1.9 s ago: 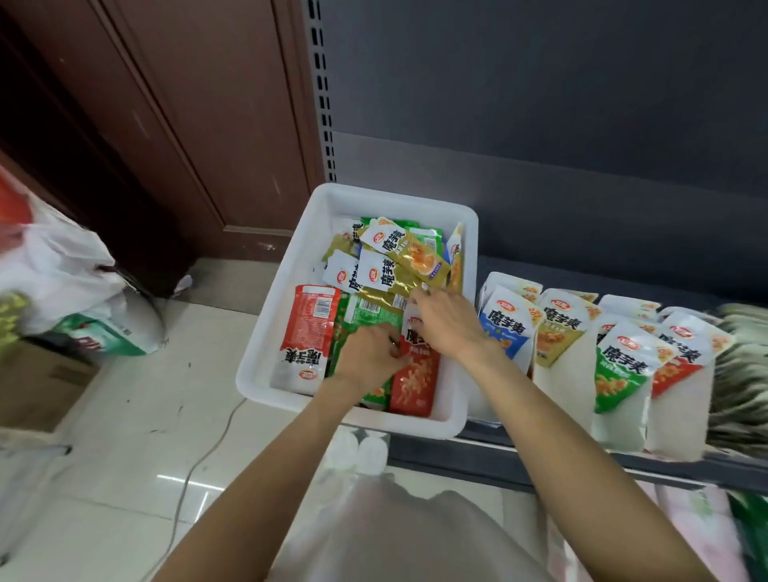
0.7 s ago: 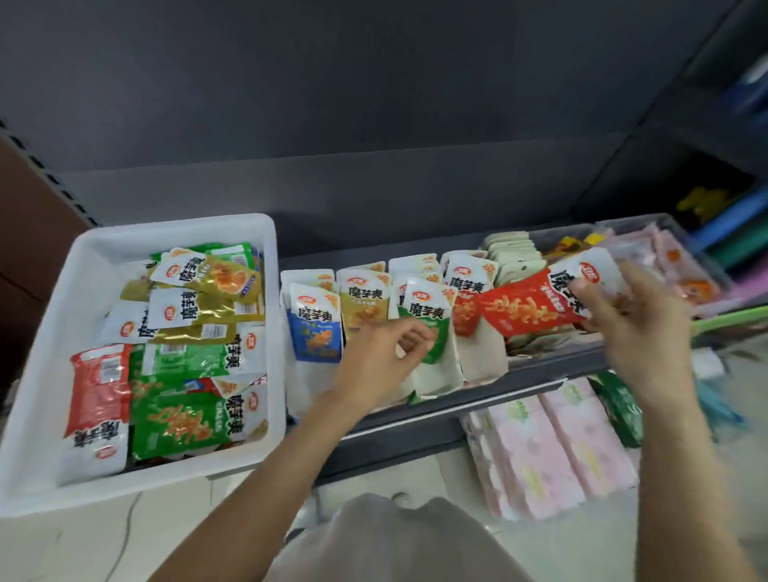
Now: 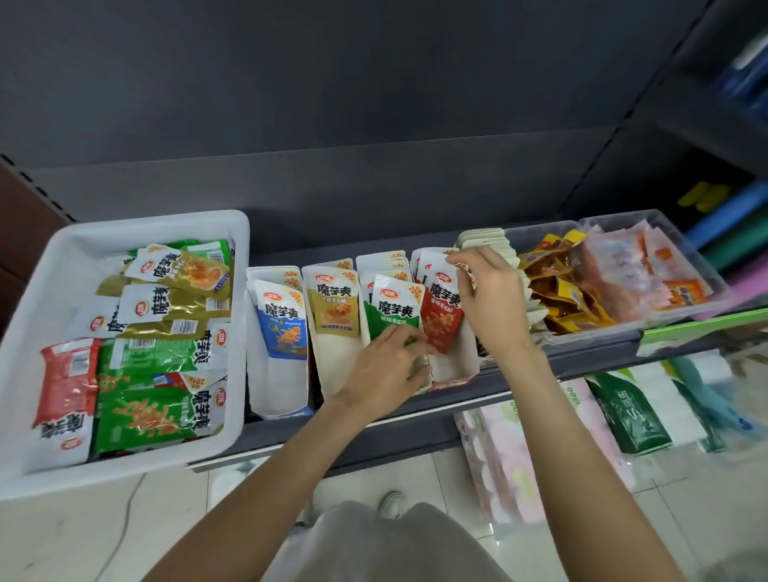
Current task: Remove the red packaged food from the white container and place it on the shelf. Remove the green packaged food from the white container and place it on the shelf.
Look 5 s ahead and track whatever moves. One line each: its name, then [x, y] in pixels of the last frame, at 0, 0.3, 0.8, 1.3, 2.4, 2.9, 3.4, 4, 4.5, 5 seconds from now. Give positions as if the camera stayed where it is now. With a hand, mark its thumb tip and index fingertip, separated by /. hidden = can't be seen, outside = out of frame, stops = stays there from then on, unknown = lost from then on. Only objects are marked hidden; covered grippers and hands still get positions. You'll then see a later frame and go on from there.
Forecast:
red snack packet: [65, 402] [65, 402] [77, 376] [6, 366] [474, 301] [446, 314] [439, 315] stops
green snack packet: [166, 352] [166, 352] [166, 352] [166, 352] [166, 352] [166, 352] [166, 352] [170, 353] [132, 330] [284, 299]
left hand: [430, 363]/[437, 344] [309, 334]/[318, 330] [115, 389]/[65, 360] outside [441, 311]/[427, 313] [440, 331]/[429, 321] [233, 346]/[237, 340] [161, 374]/[153, 326] [94, 331]/[102, 333] [210, 318]/[214, 310]
right hand: [463, 267]/[453, 255] [383, 316]/[368, 308] [155, 377]/[137, 339] [66, 350]/[76, 347] [495, 271]/[490, 262] [450, 265]/[442, 251] [290, 339]/[281, 334] [184, 383]/[174, 319] [151, 314]/[157, 293] [330, 295]/[326, 283]

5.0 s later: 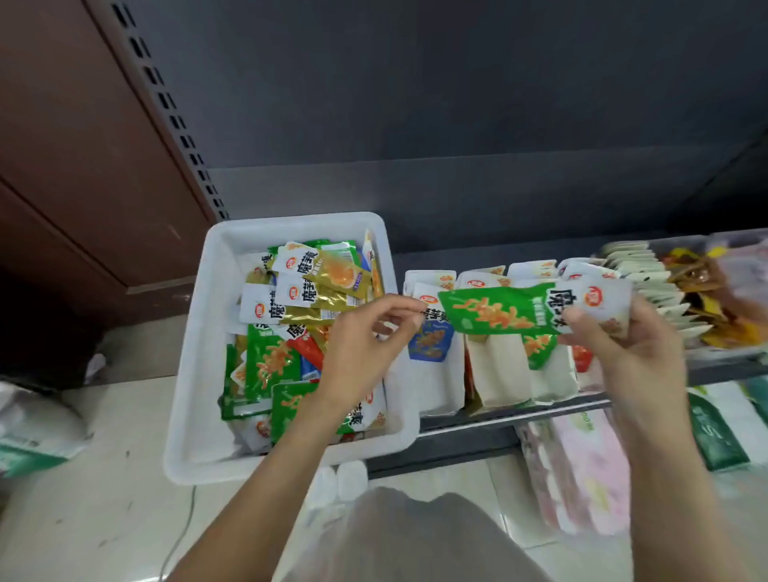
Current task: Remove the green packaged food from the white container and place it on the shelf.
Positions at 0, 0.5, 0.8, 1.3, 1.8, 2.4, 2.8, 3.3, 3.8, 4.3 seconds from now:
green snack packet: [534, 307] [553, 344] [551, 345] [551, 345] [551, 345] [551, 345] [551, 345] [551, 345] hidden hidden
green snack packet: [302, 410] [302, 410] [302, 410] [302, 410] [316, 414] [307, 366] [571, 332] [578, 340] [546, 333] [541, 335]
left hand: [418, 319]/[425, 312] [524, 376]/[521, 360] [529, 363]/[535, 345] [320, 387]/[312, 356] [298, 398]/[299, 378] [289, 376]/[287, 365] [501, 358]/[494, 342] [545, 369]/[520, 321] [541, 368]/[515, 312] [344, 355]/[337, 343]
right hand: [568, 304]/[576, 294] [561, 336]/[552, 324] [603, 311]/[593, 292] [369, 372]/[353, 365] [342, 405]/[321, 366] [339, 357]/[343, 323] [593, 326]/[601, 302] [590, 328]/[587, 302] [560, 320]/[562, 283] [427, 360]/[414, 351]

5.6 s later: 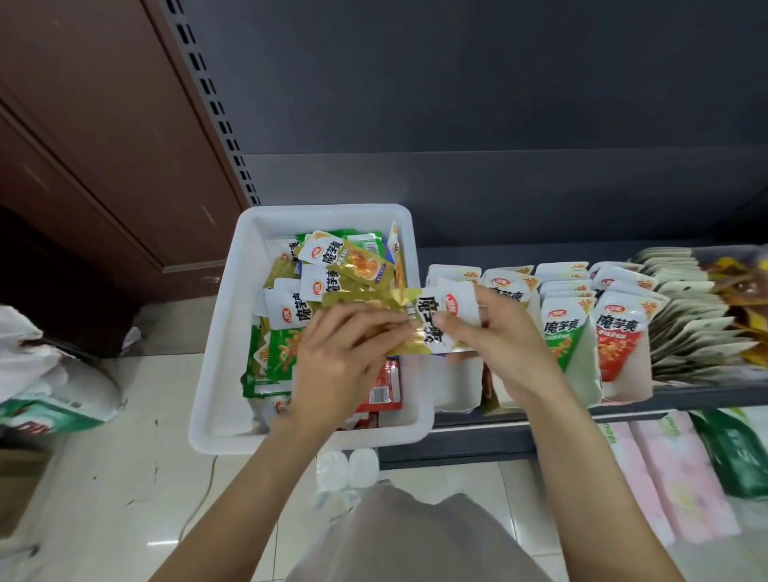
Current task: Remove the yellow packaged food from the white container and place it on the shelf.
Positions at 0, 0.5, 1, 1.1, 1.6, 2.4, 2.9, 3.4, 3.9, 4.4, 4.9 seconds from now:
yellow snack packet: [422, 320] [546, 314] [505, 302] [505, 302] [505, 302] [505, 302] [505, 302] [505, 302] hidden hidden hidden
yellow snack packet: [346, 258] [346, 258] [346, 258] [346, 258] [346, 258] [331, 257] [332, 270] [536, 332] [515, 309] [506, 303] [506, 303]
left hand: [392, 329]/[413, 312] [514, 371]/[513, 338] [505, 368]/[499, 346] [494, 355]/[487, 343] [337, 384]/[324, 342] [325, 321]/[323, 299] [350, 272]/[347, 245] [518, 321]/[524, 309] [508, 375]/[497, 344] [495, 369]/[487, 343] [309, 319]/[302, 298]
right hand: [434, 307]/[431, 296] [576, 301]/[584, 280] [558, 267]/[553, 254] [548, 277]/[539, 266] [351, 361]/[353, 323] [326, 275]/[337, 249] [341, 285]/[334, 259] [539, 316]/[549, 291] [521, 290]/[514, 272] [551, 264]/[540, 246] [370, 304]/[354, 293]

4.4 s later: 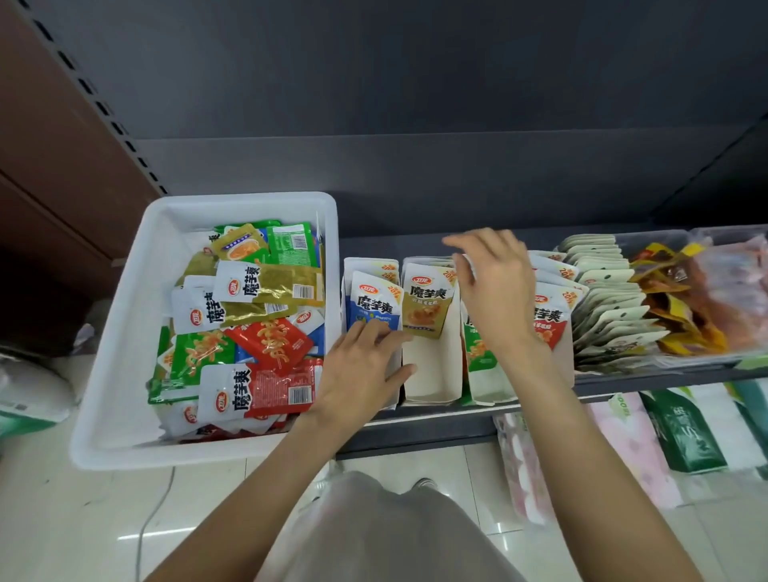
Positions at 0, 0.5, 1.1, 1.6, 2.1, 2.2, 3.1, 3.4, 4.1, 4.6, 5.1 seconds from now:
yellow snack packet: [268, 283] [276, 282] [305, 256] [395, 305] [444, 306] [428, 311] [424, 305] [424, 305] [424, 305] hidden hidden
yellow snack packet: [226, 311] [226, 311] [226, 311] [226, 311] [226, 311] [226, 311] [232, 303] [232, 266] [472, 324] [436, 319] [429, 314]
left hand: [412, 366]/[406, 339] [211, 320]/[205, 298] [200, 288]/[179, 259] [337, 338]/[341, 306] [409, 356]/[410, 328] [409, 358]/[410, 327] [217, 326]/[202, 303] [168, 297]/[155, 278] [437, 345]/[426, 338] [406, 346]/[405, 335] [332, 315]/[335, 307]
right hand: [464, 256]/[452, 237] [270, 303]/[254, 291] [293, 241]/[285, 247] [390, 286]/[410, 241] [464, 287]/[466, 273] [439, 295]/[436, 285] [240, 327]/[223, 282] [255, 281]/[249, 268] [507, 299]/[513, 287] [451, 283]/[448, 274] [453, 275]/[441, 266]

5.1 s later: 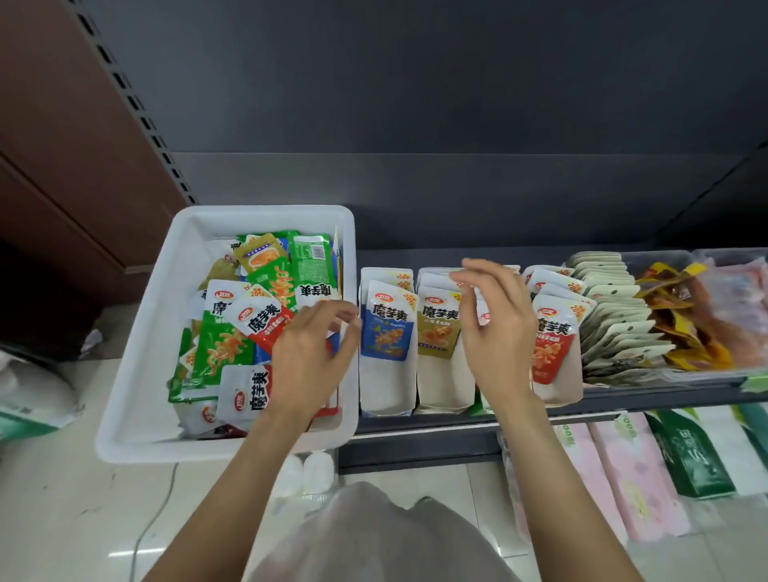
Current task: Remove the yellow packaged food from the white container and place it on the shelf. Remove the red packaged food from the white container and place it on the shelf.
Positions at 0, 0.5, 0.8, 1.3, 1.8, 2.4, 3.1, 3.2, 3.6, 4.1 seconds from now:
red snack packet: [264, 319] [265, 327] [269, 334] [289, 343] [643, 343] [550, 351] [553, 344] stops
red snack packet: [256, 394] [256, 394] [256, 394] [256, 394] [256, 394] [256, 394] [256, 394] [256, 394] [262, 394] [250, 344]
left hand: [353, 318]/[355, 312] [240, 350]/[232, 321] [254, 334]/[235, 317] [256, 331]/[259, 316] [519, 395]/[518, 369] [542, 408]/[539, 396] [272, 401]/[259, 372] [245, 401]/[226, 367] [232, 373]/[226, 349] [218, 354]/[217, 331]
right hand: [469, 284]/[457, 275] [263, 366]/[274, 314] [248, 364]/[278, 313] [294, 325]/[314, 285] [682, 327]/[679, 322] [578, 305]/[567, 281] [360, 394]/[343, 385] [306, 395]/[289, 375] [281, 402]/[259, 352] [271, 353]/[262, 339]

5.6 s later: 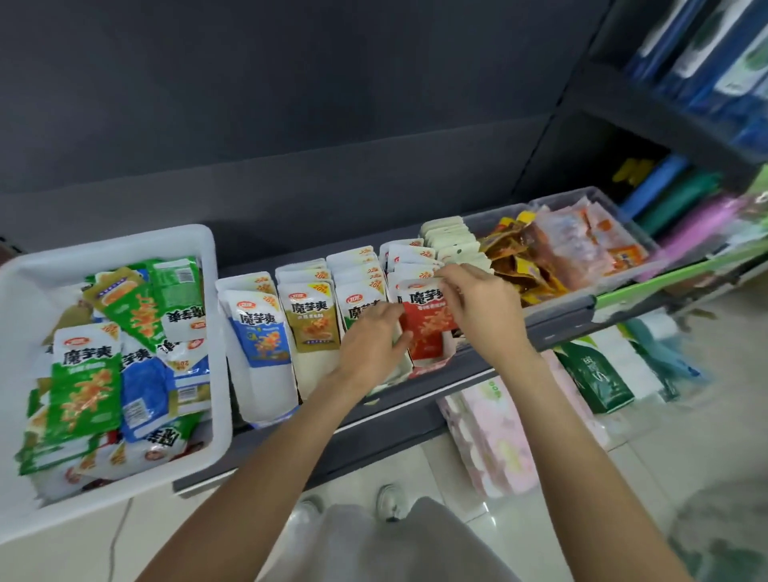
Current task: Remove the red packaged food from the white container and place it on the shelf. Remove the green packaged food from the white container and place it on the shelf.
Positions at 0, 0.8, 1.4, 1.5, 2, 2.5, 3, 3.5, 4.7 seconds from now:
red snack packet: [426, 312] [415, 314] [412, 323] stops
green snack packet: [180, 297] [180, 297] [180, 297] [174, 289] [139, 345] [133, 353] [391, 303] [378, 321] [353, 325]
green snack packet: [149, 327] [149, 327] [149, 327] [149, 327] [102, 364] [124, 366] [144, 368] [144, 368] [127, 357]
left hand: [412, 325]/[405, 302] [360, 307]/[360, 291] [92, 392]/[69, 363] [97, 384]/[71, 352] [97, 378]/[63, 345] [80, 362]/[70, 335] [330, 367]/[327, 338] [373, 373]/[370, 354] [105, 384]/[85, 351]
right hand: [442, 278]/[437, 273] [404, 283]/[398, 272] [138, 354]/[132, 321] [143, 337]/[145, 298] [156, 358]/[129, 331] [164, 332]/[173, 302] [409, 294]/[414, 269] [382, 299]/[378, 270] [127, 374]/[136, 348]

